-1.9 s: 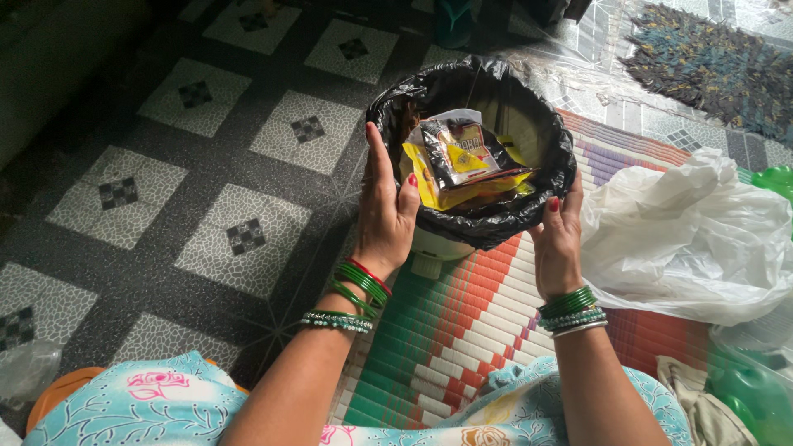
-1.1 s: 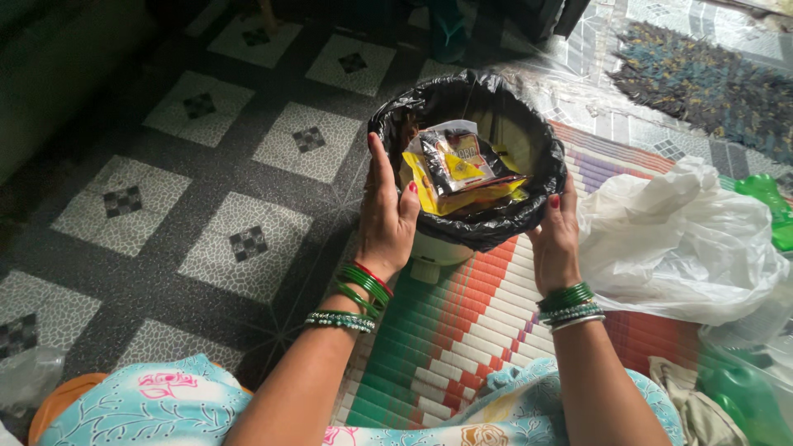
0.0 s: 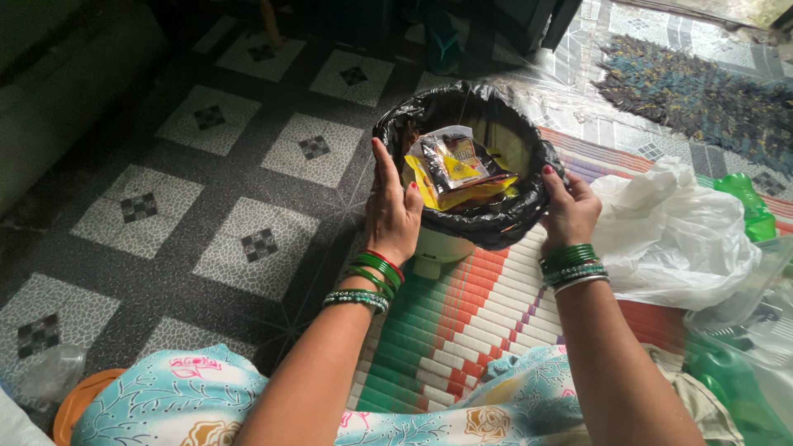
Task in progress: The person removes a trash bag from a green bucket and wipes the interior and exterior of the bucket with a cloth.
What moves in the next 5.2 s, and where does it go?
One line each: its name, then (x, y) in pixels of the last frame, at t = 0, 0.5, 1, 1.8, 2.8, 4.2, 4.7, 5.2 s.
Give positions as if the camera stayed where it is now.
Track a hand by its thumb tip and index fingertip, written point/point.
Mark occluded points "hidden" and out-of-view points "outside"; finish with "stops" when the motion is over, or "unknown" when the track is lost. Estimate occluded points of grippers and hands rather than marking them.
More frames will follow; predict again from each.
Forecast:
left hand: (411, 185)/(374, 139) (413, 187)/(375, 140) (396, 139)/(352, 118) (385, 138)/(365, 119) (390, 153)/(353, 122) (402, 175)/(403, 184) (407, 152)/(398, 160) (423, 148)/(413, 82)
right hand: (549, 172)/(551, 170) (545, 163)/(573, 144) (539, 173)/(546, 152) (536, 173)/(543, 156) (526, 199)/(536, 179) (504, 200)/(518, 192) (553, 166)/(546, 166) (553, 145)/(570, 125)

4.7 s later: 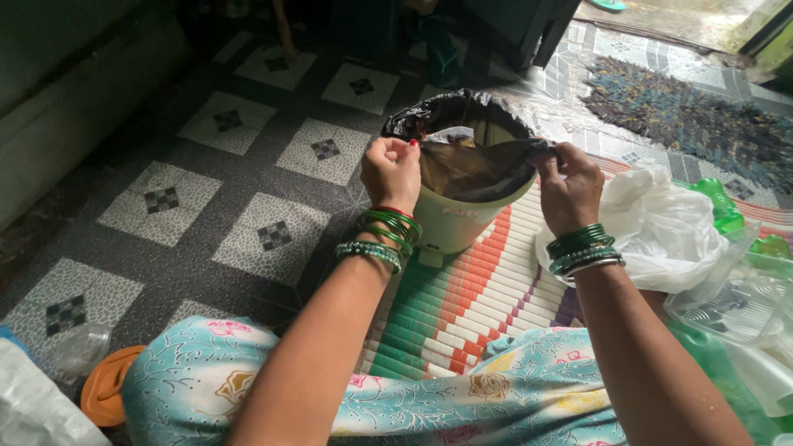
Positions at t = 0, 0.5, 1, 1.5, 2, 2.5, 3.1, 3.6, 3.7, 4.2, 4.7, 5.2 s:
left hand: (414, 142)/(406, 150) (428, 139)/(421, 79) (410, 143)/(374, 120) (407, 129)/(396, 97) (422, 141)/(424, 88) (420, 143)/(428, 89) (421, 138)/(415, 80) (420, 141)/(424, 82) (423, 135)/(437, 80) (439, 146)/(446, 82) stops
right hand: (543, 153)/(537, 155) (543, 139)/(558, 122) (530, 137)/(545, 146) (521, 143)/(526, 140) (528, 105)/(521, 127) (516, 121)/(521, 138) (525, 110)/(528, 117) (514, 117)/(496, 98) (514, 115)/(495, 95) (493, 104)/(502, 112) (505, 85)/(507, 92) (490, 83)/(494, 85)

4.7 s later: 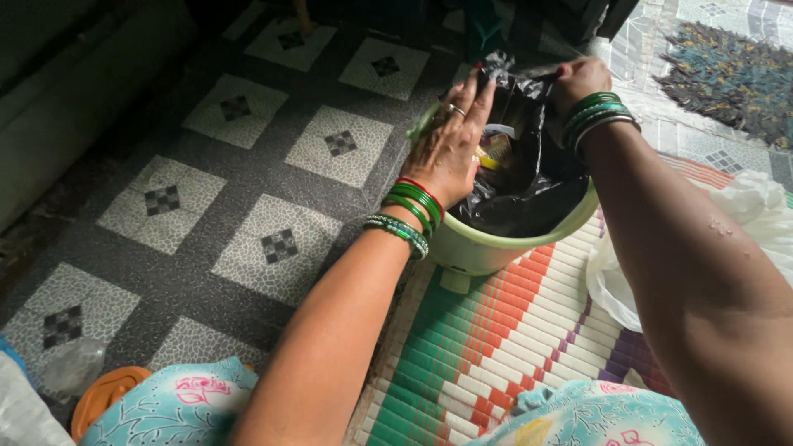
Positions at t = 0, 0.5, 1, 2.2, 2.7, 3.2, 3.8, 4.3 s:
black trash bag: (520, 157) (520, 156) (512, 156) (513, 161) (521, 154) (534, 172) (522, 178) (510, 168)
left hand: (474, 151)/(489, 72) (476, 156)/(488, 71) (472, 165)/(489, 93) (470, 146)/(479, 121) (491, 130)/(492, 108) (537, 118)/(523, 79) (505, 118)/(505, 95) (485, 112)/(485, 79)
right hand: (561, 67)/(563, 75) (542, 66)/(547, 68) (543, 66)/(534, 56) (522, 167)/(548, 167) (551, 127)/(550, 71) (566, 99)/(566, 74) (592, 109)/(567, 90) (548, 174)/(512, 160)

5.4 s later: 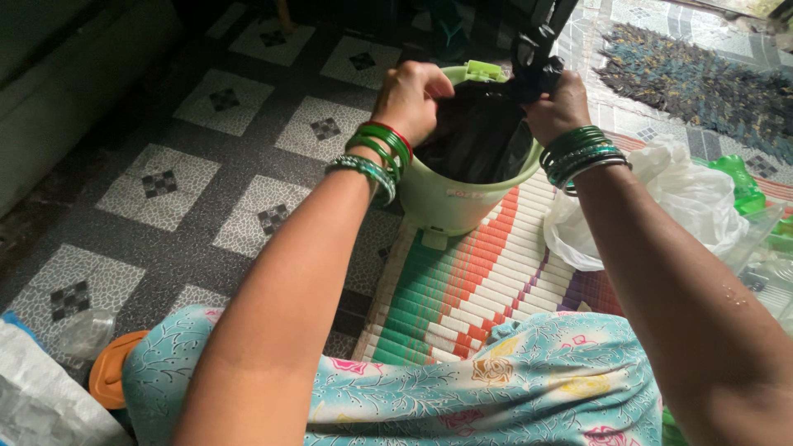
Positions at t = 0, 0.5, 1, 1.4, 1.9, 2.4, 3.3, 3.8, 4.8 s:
black trash bag: (481, 128) (482, 129) (483, 123) (489, 131) (476, 104) (479, 94) (473, 43) outside (302, 111)
left hand: (430, 97)/(449, 89) (448, 132)/(454, 107) (456, 84)/(450, 85) (480, 100)/(474, 103) (471, 174)/(441, 81) (470, 168)/(405, 73) (474, 116)/(381, 29) (433, 69)/(317, 1) (351, 160)/(251, 128)
right hand: (518, 89)/(520, 88) (503, 90)/(500, 90) (507, 99)/(505, 81) (475, 114)/(471, 98) (499, 56)/(501, 50) (510, 17)/(520, 17) outside outside (332, 60)/(314, 33)

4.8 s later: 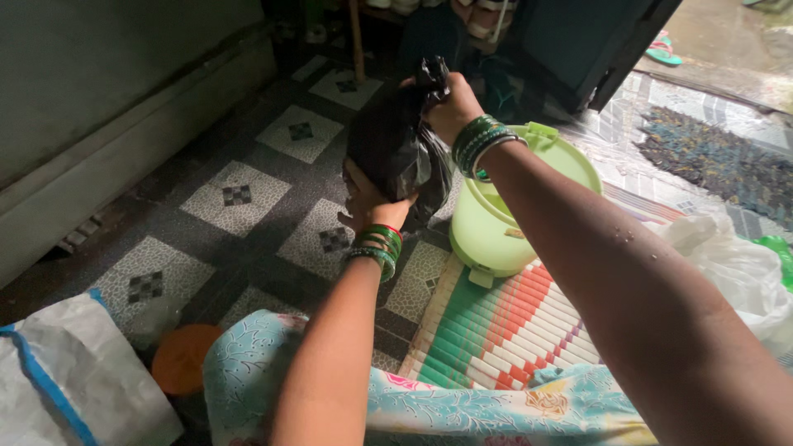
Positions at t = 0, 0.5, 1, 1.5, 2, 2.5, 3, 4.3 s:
black trash bag: (396, 149) (399, 177) (405, 179) (405, 171) (400, 175) (400, 175) (400, 175) (402, 155)
light green bucket: (520, 198) (520, 198) (520, 198) (520, 198) (520, 198) (538, 195) (552, 196) (552, 196)
left hand: (420, 195)/(341, 158) (425, 214)/(355, 161) (438, 179)/(360, 121) (441, 174)/(367, 113) (453, 183)/(462, 140) (485, 213)/(481, 162) (456, 183)/(469, 154) (406, 176)/(362, 156)
right hand: (420, 111)/(410, 89) (406, 151)/(395, 126) (416, 160)/(437, 97) (454, 152)/(460, 117) (471, 181)/(497, 138) (502, 225)/(516, 221) (472, 194)/(485, 167) (430, 198)/(463, 153)

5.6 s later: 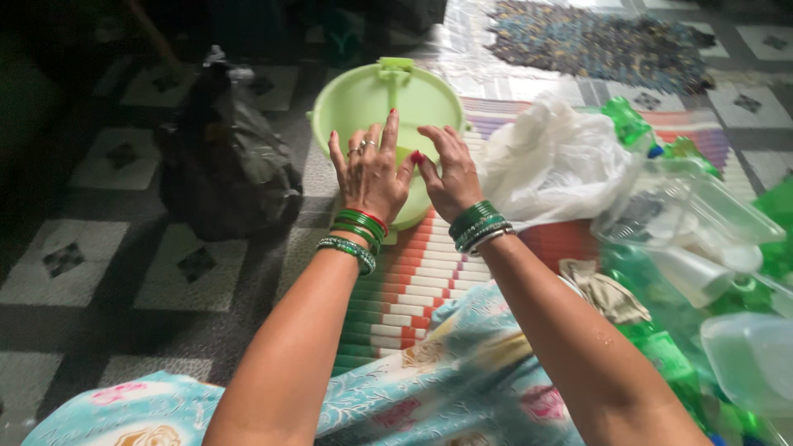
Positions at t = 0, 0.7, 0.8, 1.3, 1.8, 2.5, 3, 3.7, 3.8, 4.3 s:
beige cloth: (603, 294) (603, 294) (603, 294) (603, 294) (553, 290) (618, 220) (630, 218) (636, 191) (631, 182) (559, 130)
left hand: (415, 156)/(392, 108) (598, 213)/(611, 151) (614, 247)/(632, 182) (617, 290)/(620, 232) (586, 280)/(574, 268) (610, 230)/(620, 212) (589, 206)/(591, 185) (593, 208)/(589, 208) (598, 200)/(589, 188) (542, 126)/(572, 156)
right hand: (423, 163)/(422, 130) (607, 188)/(621, 159) (632, 199)/(641, 178) (627, 257)/(631, 233) (596, 277)/(602, 251) (592, 263)/(623, 235) (636, 236)/(638, 225) (636, 216)/(645, 203) (623, 208)/(628, 195) (550, 154)/(548, 148)

